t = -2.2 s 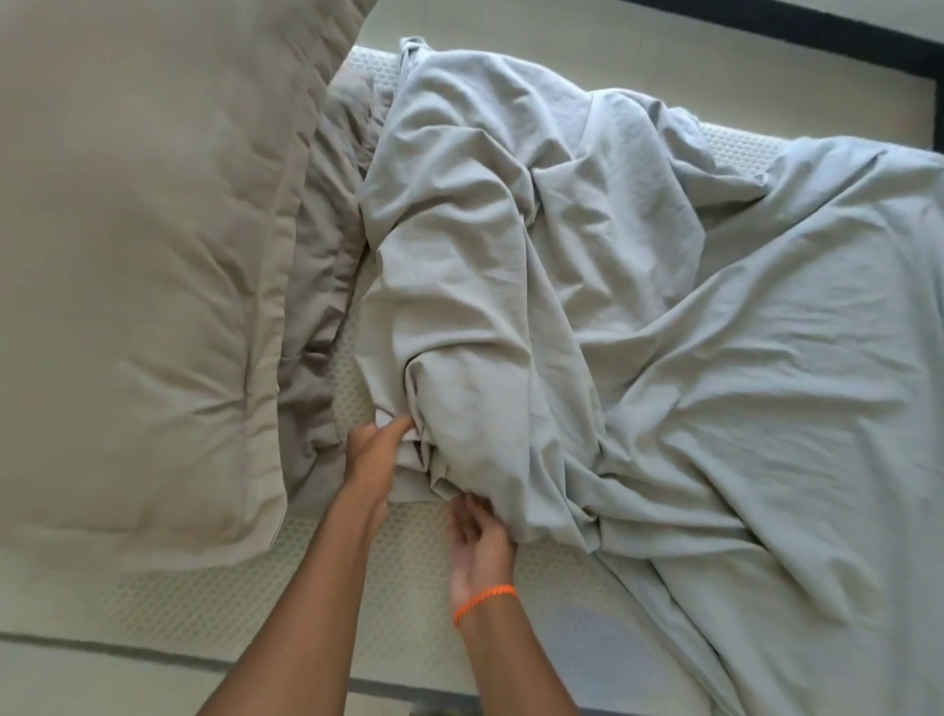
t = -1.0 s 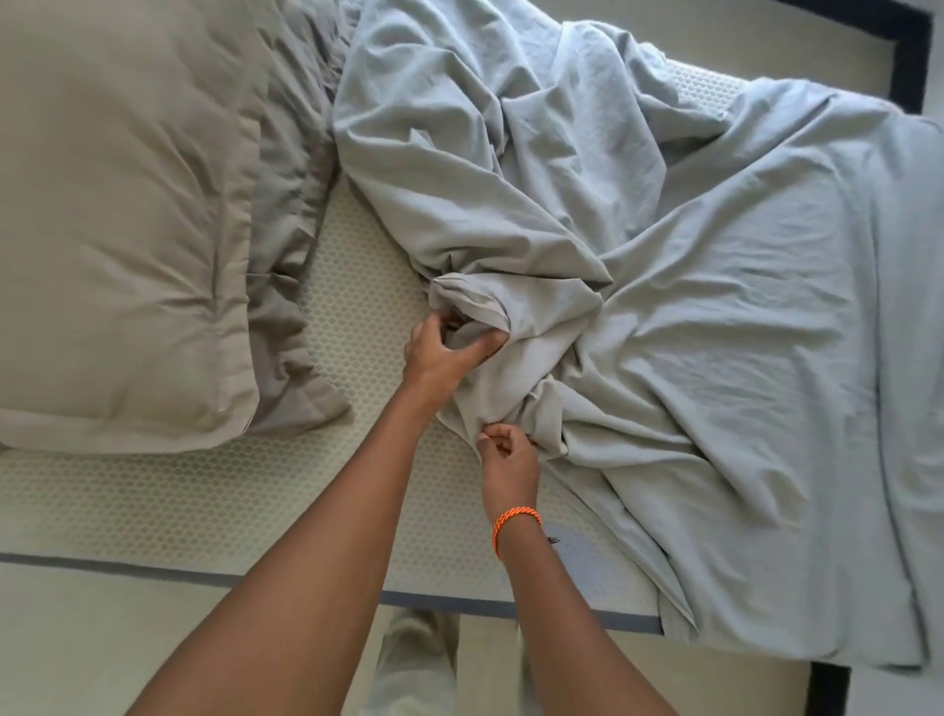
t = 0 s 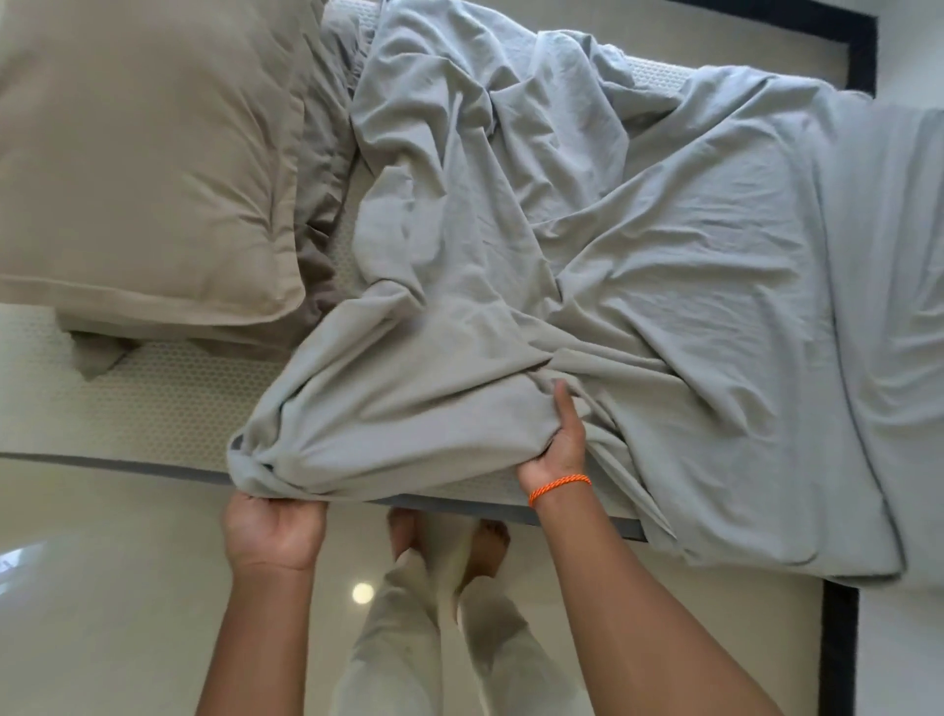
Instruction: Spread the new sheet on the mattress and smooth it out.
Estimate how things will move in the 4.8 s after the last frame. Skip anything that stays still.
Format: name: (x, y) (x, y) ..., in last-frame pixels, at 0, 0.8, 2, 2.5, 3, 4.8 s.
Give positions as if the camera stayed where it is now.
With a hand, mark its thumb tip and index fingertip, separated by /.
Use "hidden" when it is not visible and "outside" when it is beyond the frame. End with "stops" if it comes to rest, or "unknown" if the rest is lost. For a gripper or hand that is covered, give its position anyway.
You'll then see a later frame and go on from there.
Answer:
light grey bed sheet: (619, 295) (549, 358) (827, 402) (879, 384) (927, 419) hidden
left hand: (270, 431)/(283, 411) (266, 519)/(279, 509) (838, 613)/(849, 617) (873, 525)/(835, 505) (837, 518)/(837, 529) unknown
right hand: (553, 378)/(526, 373) (422, 528)/(421, 531) (906, 653)/(900, 648) outside outside unknown

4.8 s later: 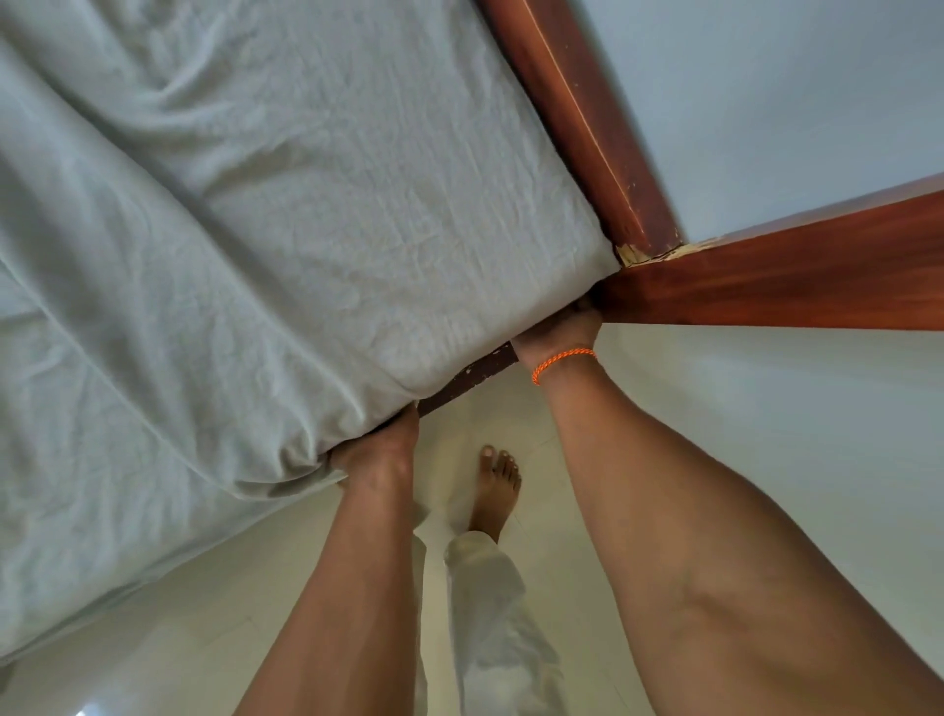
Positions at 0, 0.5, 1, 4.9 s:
light grey bed sheet: hidden (202, 259) (35, 281) (79, 378)

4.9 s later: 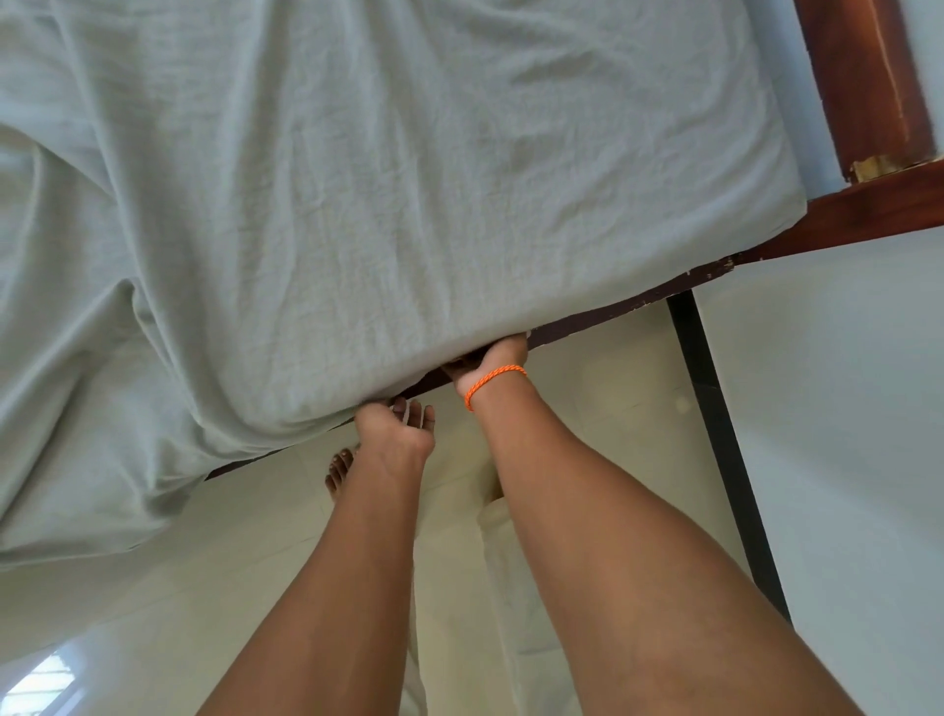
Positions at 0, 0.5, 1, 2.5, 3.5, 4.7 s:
light grey bed sheet: (354, 207) (312, 208) (261, 199) (196, 213) (303, 219) (364, 226)
left hand: (394, 401)/(403, 390) (316, 401)/(332, 366) (241, 467)/(238, 449) outside (228, 472)/(231, 460) (222, 439)/(242, 394)
right hand: (506, 304)/(472, 301) (459, 363)/(439, 377) (278, 470)/(273, 468) outside (387, 405)/(376, 387) (458, 339)/(437, 339)

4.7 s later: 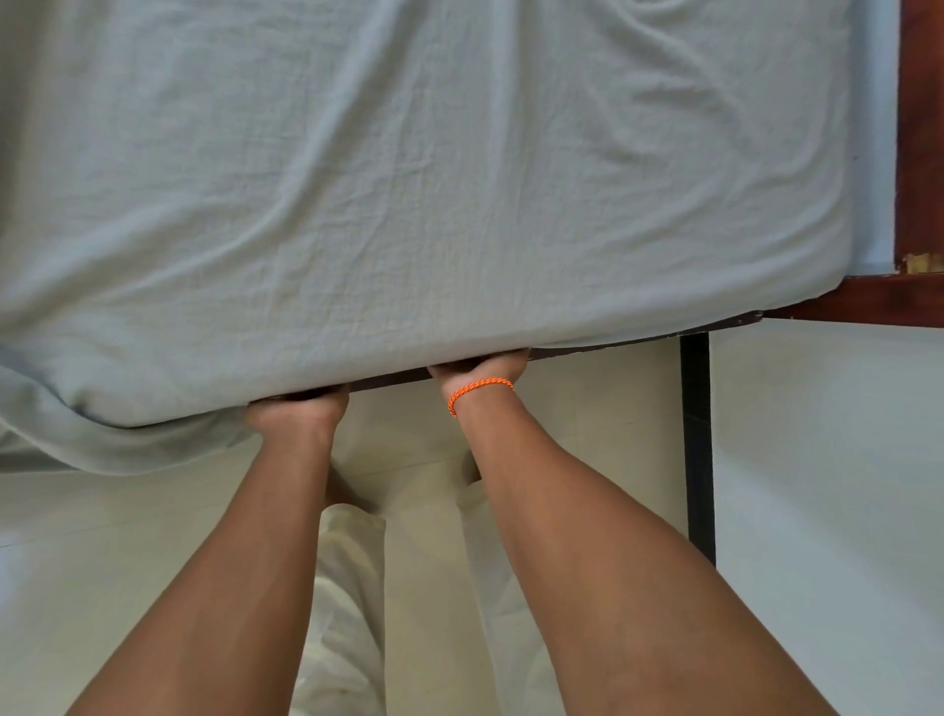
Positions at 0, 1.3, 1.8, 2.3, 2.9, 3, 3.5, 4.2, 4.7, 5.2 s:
light grey bed sheet: (413, 192) (441, 163) (423, 141) (325, 107) stops
left hand: (262, 379)/(288, 338) (545, 320)/(566, 290) (558, 339)/(573, 327) (407, 410)/(427, 404) outside outside unknown
right hand: (508, 331)/(481, 325) (721, 291)/(678, 272) (722, 326)/(671, 314) (465, 394)/(455, 401) outside outside unknown

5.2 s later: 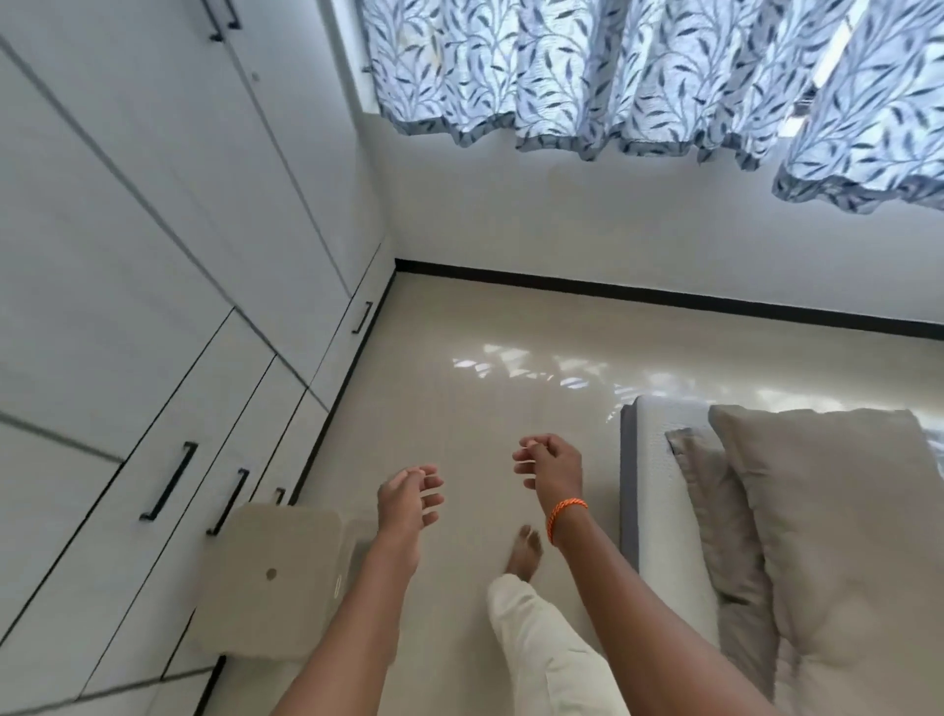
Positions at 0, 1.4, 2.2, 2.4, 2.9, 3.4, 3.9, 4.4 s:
left hand: (421, 481)/(436, 474) (786, 166)/(793, 177) outside outside outside outside outside outside
right hand: (534, 452)/(522, 450) (823, 205)/(815, 203) outside outside outside outside outside outside

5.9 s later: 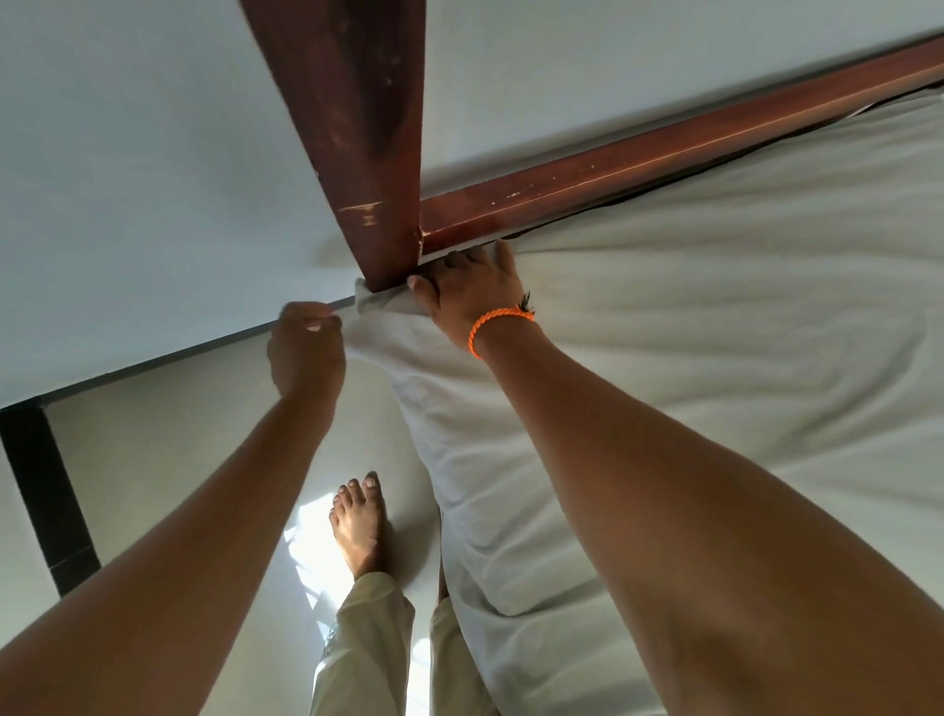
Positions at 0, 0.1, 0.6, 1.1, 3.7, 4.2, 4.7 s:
light grey bed sheet: (708, 369) (710, 368) (677, 417) (617, 445) hidden (625, 351) (663, 414)
left hand: (357, 294)/(364, 306) (359, 304)/(367, 306) (393, 401)/(407, 405) (303, 393)/(286, 372) unknown
right hand: (420, 274)/(434, 275) (425, 270)/(437, 273) (446, 385)/(455, 354) (422, 357)/(389, 348) unknown

